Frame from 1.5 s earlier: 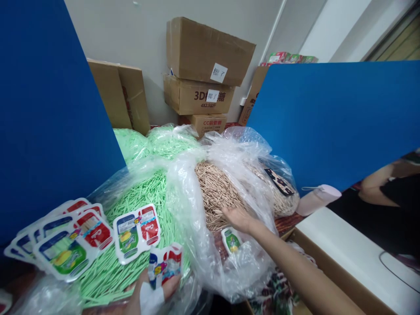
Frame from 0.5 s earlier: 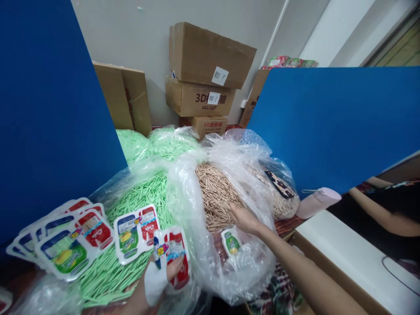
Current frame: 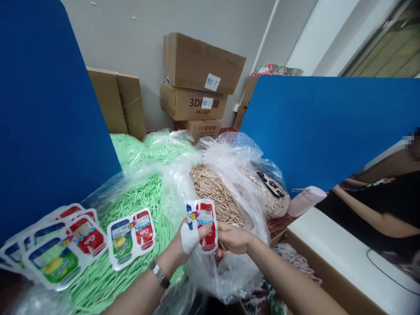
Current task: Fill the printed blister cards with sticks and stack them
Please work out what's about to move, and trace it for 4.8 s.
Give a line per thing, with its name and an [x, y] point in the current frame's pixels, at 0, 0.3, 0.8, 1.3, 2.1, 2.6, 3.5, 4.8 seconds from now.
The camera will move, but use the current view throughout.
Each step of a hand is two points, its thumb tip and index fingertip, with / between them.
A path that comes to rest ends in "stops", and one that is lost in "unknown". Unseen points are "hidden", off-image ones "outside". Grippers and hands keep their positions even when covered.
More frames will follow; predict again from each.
red and green printed blister card: [201, 225] [169, 246] [162, 268] [162, 269] [167, 265] [170, 262] [169, 257] [128, 253]
bunch of brown sticks: hidden hidden hidden hidden [223, 211] [214, 215] hidden hidden
left hand: [212, 225]/[215, 221] [184, 244]/[182, 236] [176, 267]/[174, 261] [177, 272]/[172, 270] unknown
right hand: [211, 232]/[207, 238] [222, 214]/[219, 214] [223, 224]/[219, 225] [231, 217]/[228, 217] [220, 213]/[222, 217] [212, 213]/[211, 214] [190, 242]/[191, 213] [159, 234]/[152, 228]

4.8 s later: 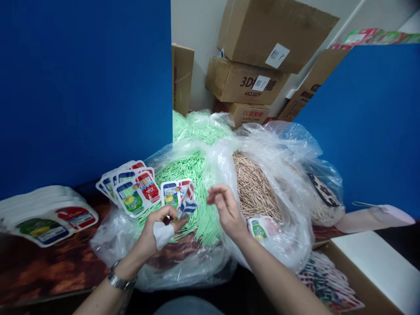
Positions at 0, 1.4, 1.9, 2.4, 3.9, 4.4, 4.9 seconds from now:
bunch of green sticks: hidden [213, 212] [223, 206] [223, 191] [194, 205] hidden hidden
left hand: [185, 220]/[174, 225] [188, 223]/[179, 229] [188, 223]/[180, 229] [191, 225]/[189, 230] [196, 234]/[192, 223] [191, 233]/[189, 221] [188, 229]/[188, 223]
right hand: [215, 199]/[208, 193] [213, 217]/[211, 220] [224, 201]/[218, 202] [217, 193]/[211, 196] [201, 212]/[197, 191] [195, 215]/[187, 198] [198, 209]/[194, 209]

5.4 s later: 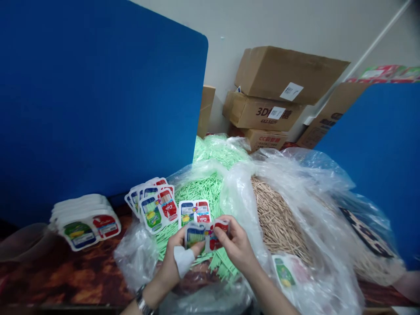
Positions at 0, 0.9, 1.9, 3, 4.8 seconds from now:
red and green printed blister card: [206, 236] [158, 211] stops
red and green printed blister card: [194, 214] [194, 220] [207, 244] [253, 263] [217, 255]
left hand: [204, 243]/[202, 232] [147, 209]/[140, 195] [203, 234]/[189, 210] unknown
right hand: [217, 229]/[217, 226] [201, 206]/[205, 202] [218, 230]/[215, 222] [261, 249]/[257, 258] [258, 232]/[253, 230]

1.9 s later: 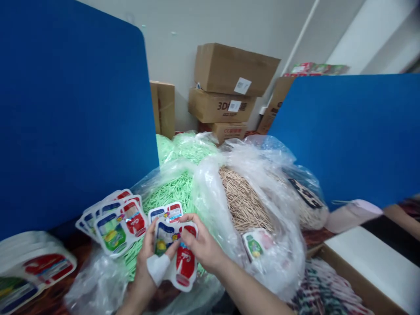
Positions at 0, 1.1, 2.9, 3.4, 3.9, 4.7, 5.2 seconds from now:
red and green printed blister card: [176, 250] [236, 249] [200, 251] [199, 252] [208, 249] [224, 244] [214, 248]
right hand: [182, 233]/[181, 225] [223, 240]/[223, 248] [230, 219]/[226, 219] [228, 221]/[226, 220] [234, 214]/[232, 215] [240, 221]/[236, 222] [241, 216]/[239, 223]

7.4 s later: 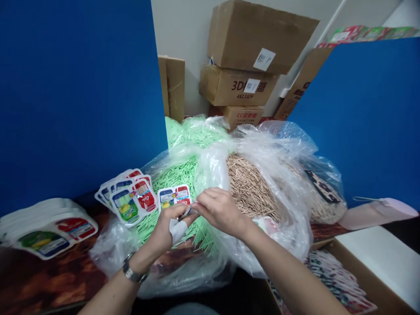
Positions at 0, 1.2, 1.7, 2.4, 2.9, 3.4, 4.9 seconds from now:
red and green printed blister card: [188, 212] [177, 210] [184, 235] [197, 283] [209, 285] hidden [210, 288]
left hand: [196, 215]/[189, 225] [178, 222]/[166, 230] unknown
right hand: [194, 203]/[199, 207] [203, 233]/[206, 233] [221, 271]/[225, 252] [214, 244]/[213, 242] [226, 242]/[224, 244] [215, 242]/[215, 238] [195, 235]/[185, 221]

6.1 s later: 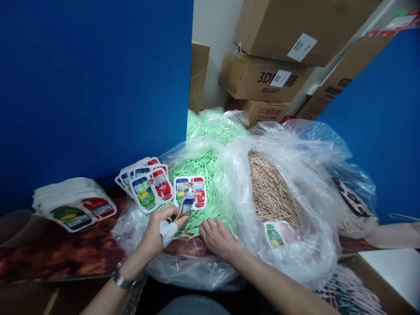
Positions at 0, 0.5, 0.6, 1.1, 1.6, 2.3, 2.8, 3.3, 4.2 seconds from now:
red and green printed blister card: [186, 207] [182, 200] [182, 200] [195, 203] [197, 204] [196, 204] [198, 204] [194, 212] [151, 190]
bunch of green sticks: hidden [211, 209] [213, 209] [246, 179] [239, 184] hidden hidden hidden hidden
left hand: [187, 217]/[178, 225] [181, 211]/[175, 219] [181, 211]/[178, 217] [192, 217]/[184, 224] [196, 219]/[194, 225] [194, 219]/[195, 223] [194, 217]/[193, 218] [192, 217]/[183, 195] [143, 190]/[141, 182]
right hand: [205, 231]/[204, 232] [209, 215]/[209, 220] [211, 210]/[210, 216] [238, 184]/[230, 183] [229, 187]/[223, 183] [208, 203]/[206, 186] [218, 192]/[214, 178] [210, 199]/[210, 202] [158, 185]/[163, 168]

